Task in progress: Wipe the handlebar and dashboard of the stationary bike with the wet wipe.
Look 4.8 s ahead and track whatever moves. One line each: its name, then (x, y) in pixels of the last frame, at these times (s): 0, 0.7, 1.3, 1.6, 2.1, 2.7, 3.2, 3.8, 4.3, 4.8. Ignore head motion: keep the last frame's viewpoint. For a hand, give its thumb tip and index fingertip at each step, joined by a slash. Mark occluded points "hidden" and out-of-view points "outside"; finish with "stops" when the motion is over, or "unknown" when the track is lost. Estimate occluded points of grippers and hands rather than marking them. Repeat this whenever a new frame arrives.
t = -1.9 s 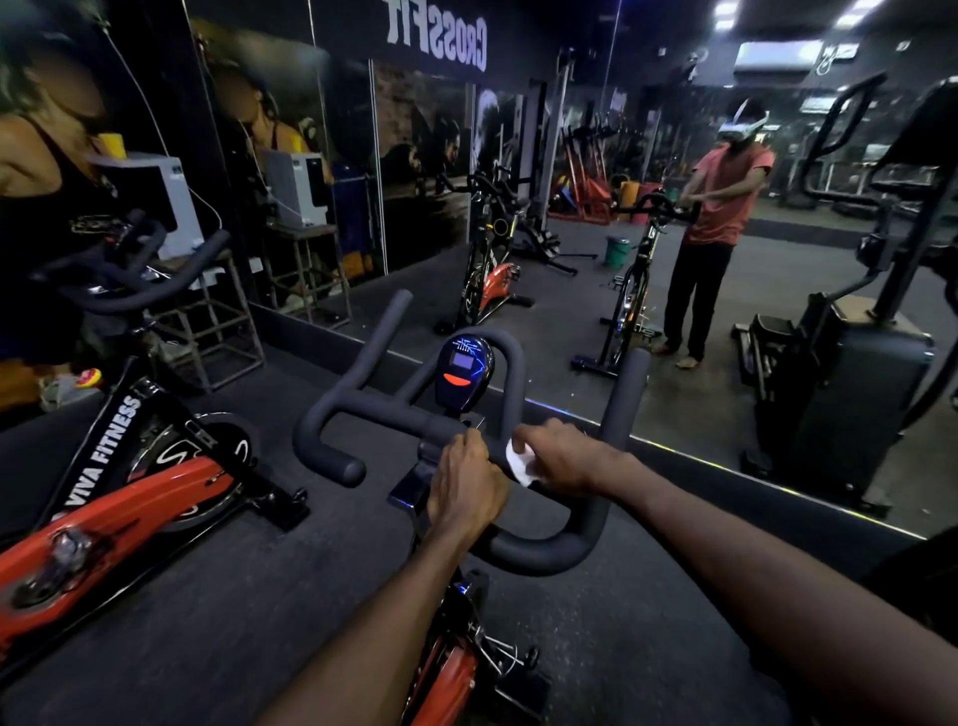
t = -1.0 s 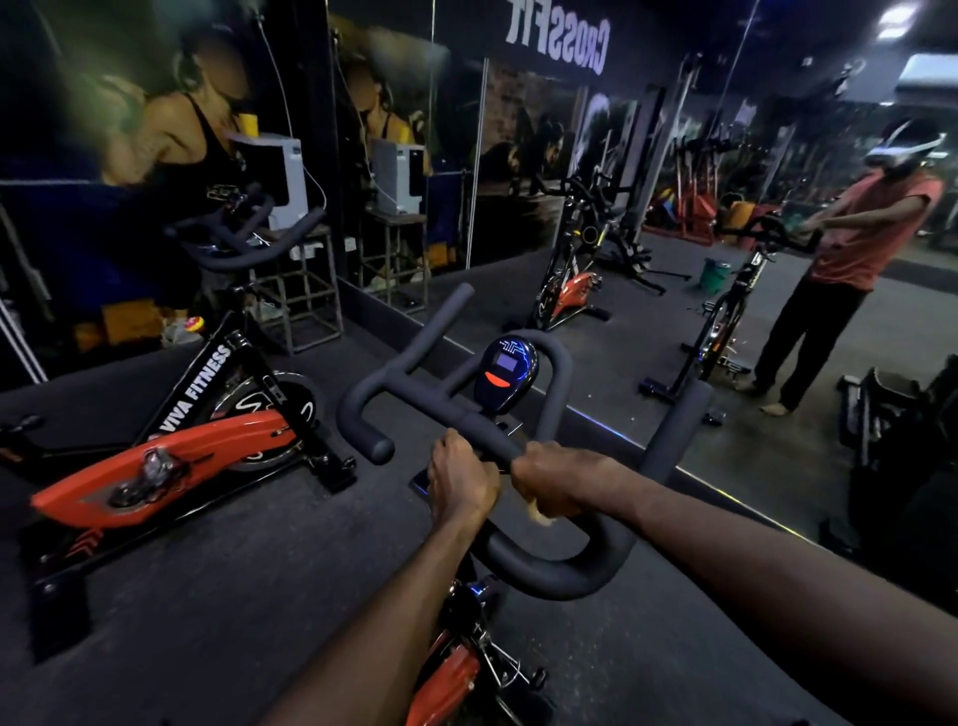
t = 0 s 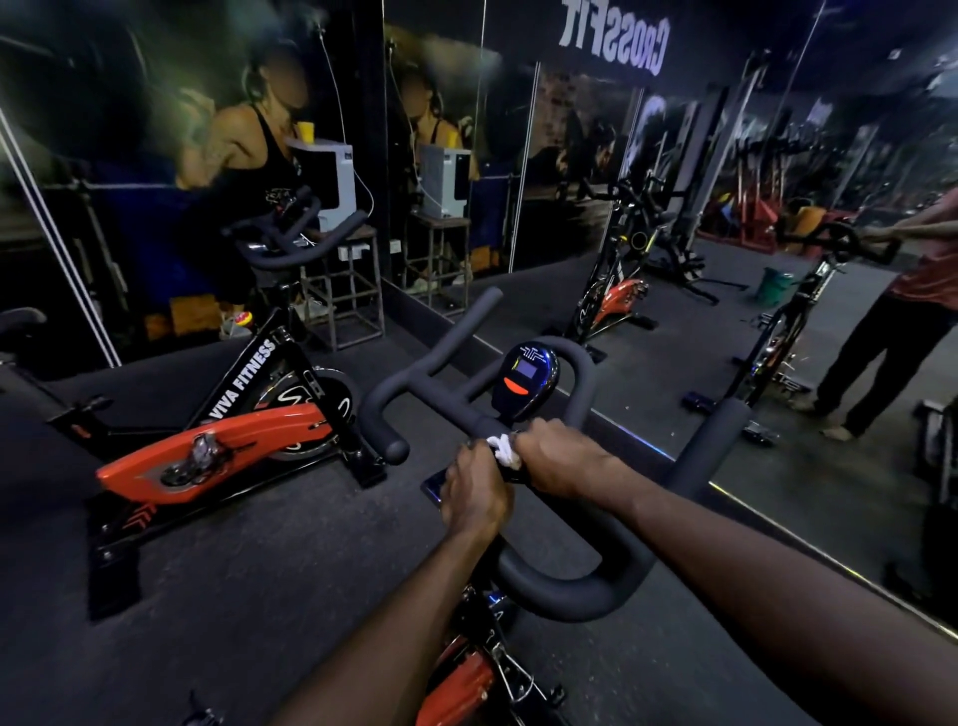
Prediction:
white wet wipe: (504, 451) (588, 494) (609, 508) (574, 477) (539, 473) (514, 491) (526, 497) (516, 484) (582, 557) (577, 499)
left hand: (496, 481)/(490, 454) (486, 475)/(492, 457) (497, 473)/(498, 455) (555, 449)/(548, 463) (529, 451)/(531, 466) (523, 491)/(509, 493) (526, 484)/(540, 476) (532, 505)/(541, 496) (568, 559)/(591, 539) (592, 525)/(594, 532)
right hand: (529, 460)/(525, 445) (600, 487)/(606, 503) (611, 503)/(619, 509) (555, 489)/(592, 479) (544, 495)/(558, 490) (582, 485)/(584, 491) (583, 481)/(587, 490) (589, 480)/(587, 489) (588, 479)/(586, 488) (585, 470)/(581, 480)

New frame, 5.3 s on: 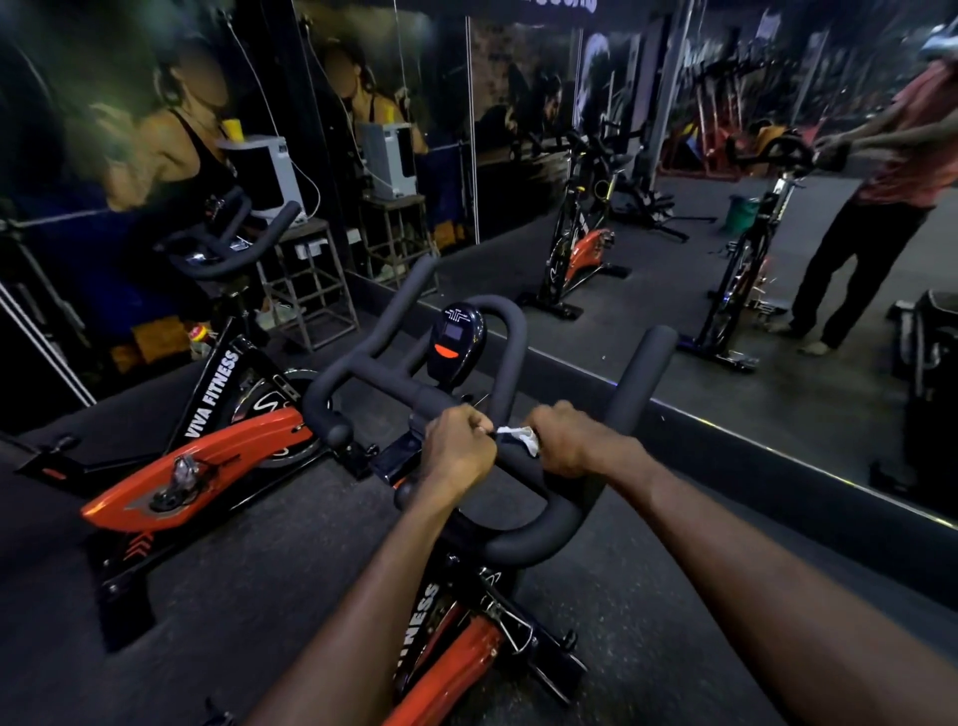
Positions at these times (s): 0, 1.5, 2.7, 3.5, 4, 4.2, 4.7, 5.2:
white wet wipe: (519, 439) (499, 372) (501, 290) (506, 335) (525, 314) (526, 362) (519, 394) (505, 355)
left hand: (475, 432)/(494, 432) (484, 378)/(486, 370) (501, 379)/(501, 376) (499, 377)/(504, 366) (498, 380)/(503, 369) (493, 390)/(502, 364) (480, 404)/(485, 400) (460, 399)/(466, 393)
right hand: (541, 452)/(533, 442) (522, 374)/(519, 385) (506, 301)/(509, 321) (522, 325)/(506, 333) (519, 329)/(510, 330) (517, 372)/(504, 372) (529, 397)/(526, 400) (506, 348)/(516, 341)

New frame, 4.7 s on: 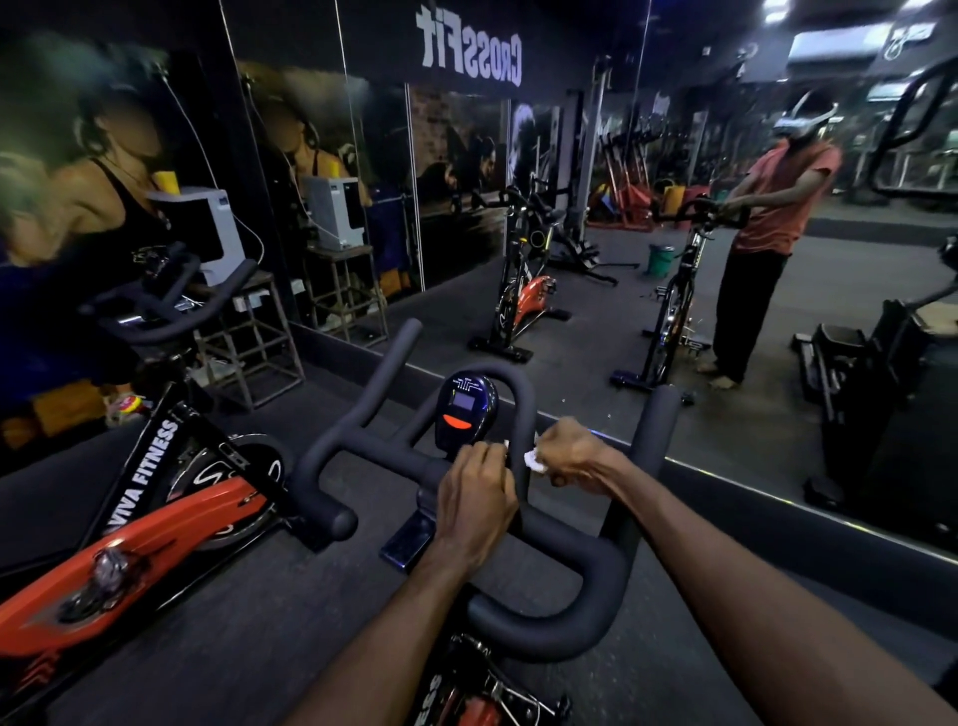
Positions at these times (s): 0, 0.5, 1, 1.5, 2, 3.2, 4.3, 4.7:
white wet wipe: (534, 461) (517, 421) (465, 454) (445, 457) hidden (469, 392) (497, 357) (497, 363)
left hand: (497, 475)/(501, 470) (477, 472)/(480, 464) (423, 436)/(428, 427) (412, 433)/(423, 430) (400, 430)/(412, 430) (431, 398)/(444, 398) (500, 363)/(500, 346) (492, 371)/(490, 356)
right hand: (543, 463)/(544, 467) (519, 415)/(526, 407) (469, 447)/(472, 440) (443, 461)/(453, 450) (423, 445)/(441, 442) (472, 399)/(481, 366) (483, 363)/(495, 352) (511, 356)/(515, 344)

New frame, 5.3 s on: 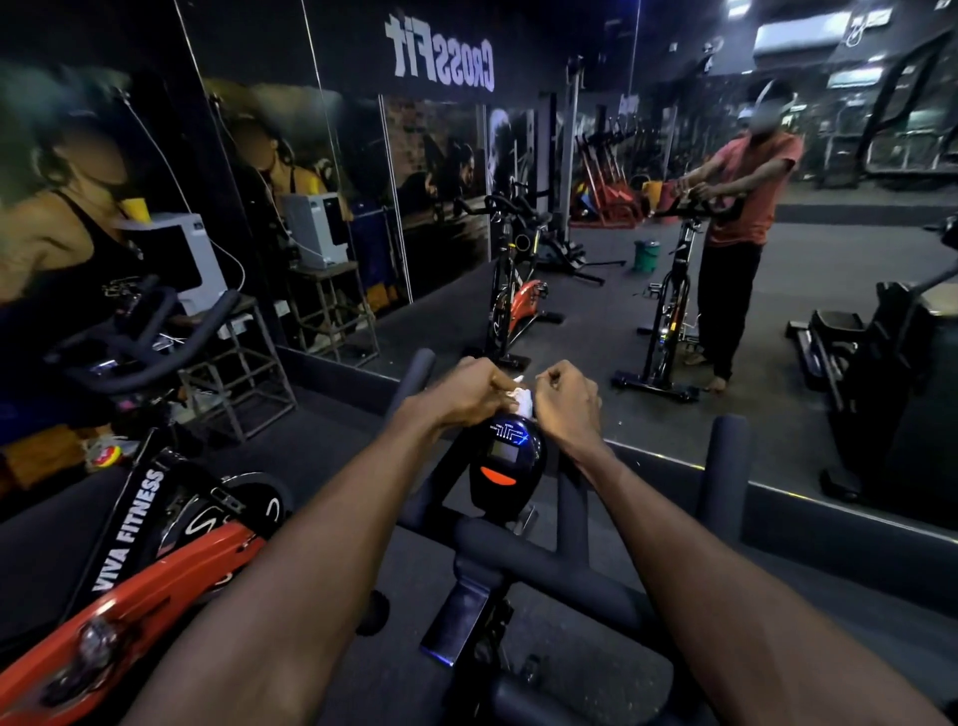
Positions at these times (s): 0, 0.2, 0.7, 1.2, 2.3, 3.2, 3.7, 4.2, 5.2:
white wet wipe: (519, 400) (496, 404) (475, 423) (462, 432) (438, 466) (456, 445) (477, 412) (466, 433) (440, 484)
left hand: (510, 404)/(516, 401) (479, 414)/(475, 424) (465, 429)/(456, 443) (450, 458)/(442, 455) (417, 479)/(423, 484) (454, 442)/(466, 444) (479, 416)/(498, 420) (535, 392)/(542, 406) (413, 506)/(430, 486)
right hand: (547, 376)/(540, 383) (543, 385)/(535, 389) (533, 389)/(527, 404) (482, 403)/(489, 405) (469, 408)/(494, 418) (470, 398)/(482, 400) (536, 345)/(544, 362) (569, 337)/(579, 364) (524, 391)/(510, 388)

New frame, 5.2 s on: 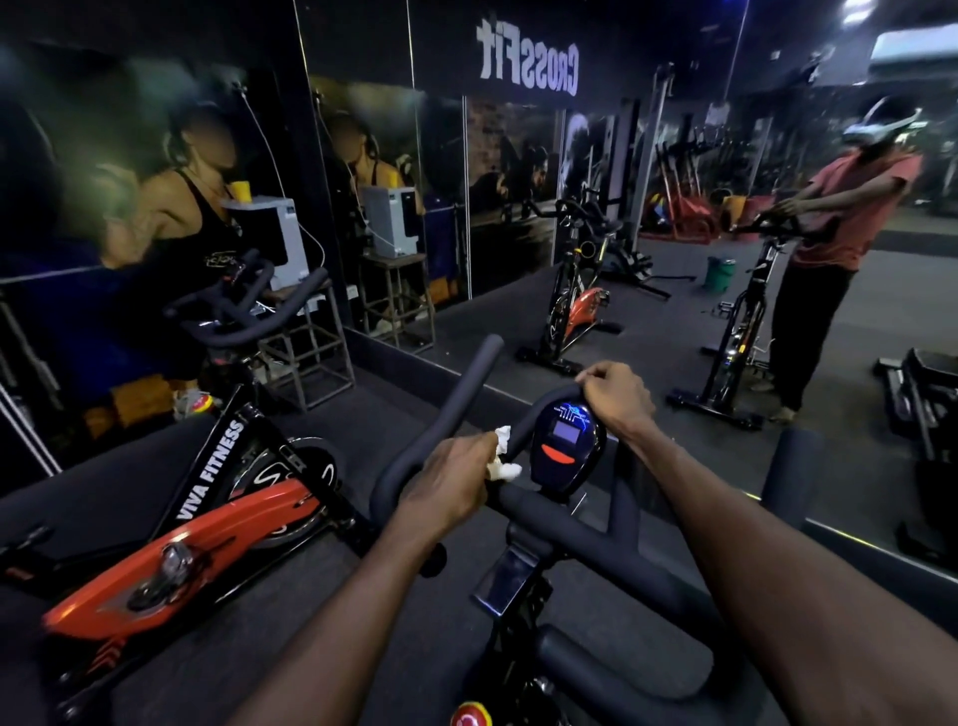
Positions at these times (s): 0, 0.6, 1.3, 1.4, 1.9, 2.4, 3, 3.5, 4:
white wet wipe: (501, 457) (533, 492) (476, 490) (467, 484) (445, 464) (425, 447) (440, 443) (461, 452) (432, 434)
left hand: (475, 472)/(492, 457) (533, 503)/(533, 496) (440, 507)/(452, 478) (419, 496)/(439, 471) (397, 459)/(413, 451) (406, 450)/(410, 445) (402, 459)/(407, 437) (402, 459)/(409, 441) (421, 422)/(425, 438)
right hand: (589, 381)/(575, 378) (590, 380)/(576, 375) (482, 489)/(476, 477) (468, 480)/(467, 462) (432, 460)/(424, 457) (424, 451)/(417, 449) (451, 445)/(444, 435) (466, 438)/(470, 442) (432, 440)/(444, 432)

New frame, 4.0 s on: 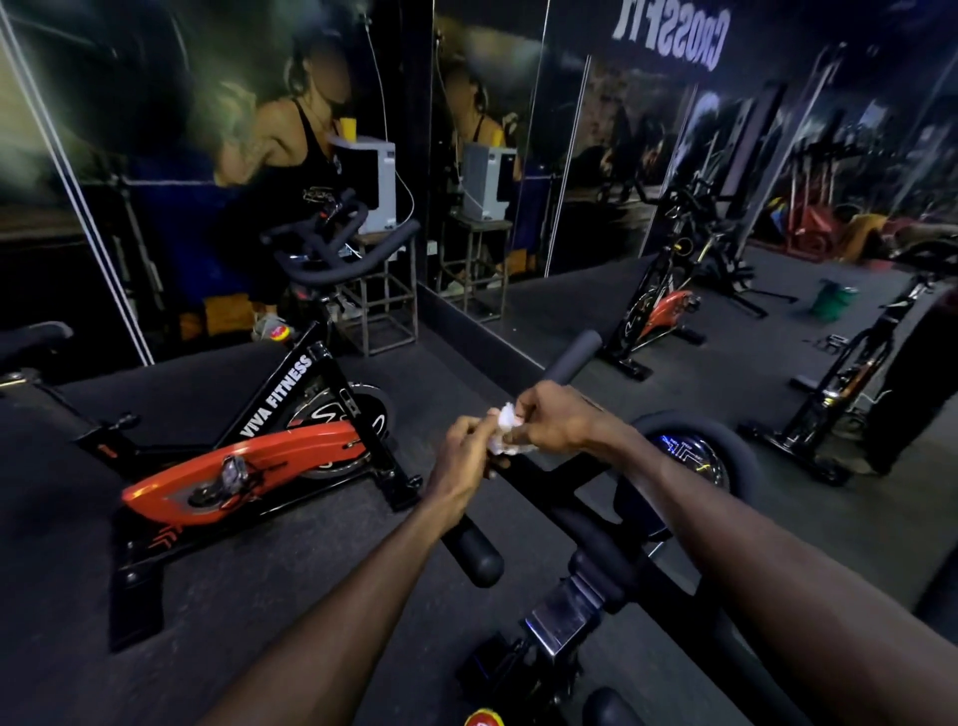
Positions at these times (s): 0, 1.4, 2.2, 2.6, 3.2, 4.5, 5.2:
white wet wipe: (507, 430) (474, 453) (487, 439) (499, 460) (502, 459) hidden hidden
left hand: (498, 414)/(498, 432) (473, 412)/(463, 380) (480, 424)/(488, 433) (490, 454)/(491, 449) (509, 444)/(499, 462) (501, 477)/(516, 472) (551, 512)/(568, 517)
right hand: (507, 437)/(520, 431) (477, 424)/(495, 423) (508, 430)/(536, 407) (508, 443)/(505, 437) (519, 458)/(522, 435) (550, 439)/(543, 437) (539, 440)/(532, 442)

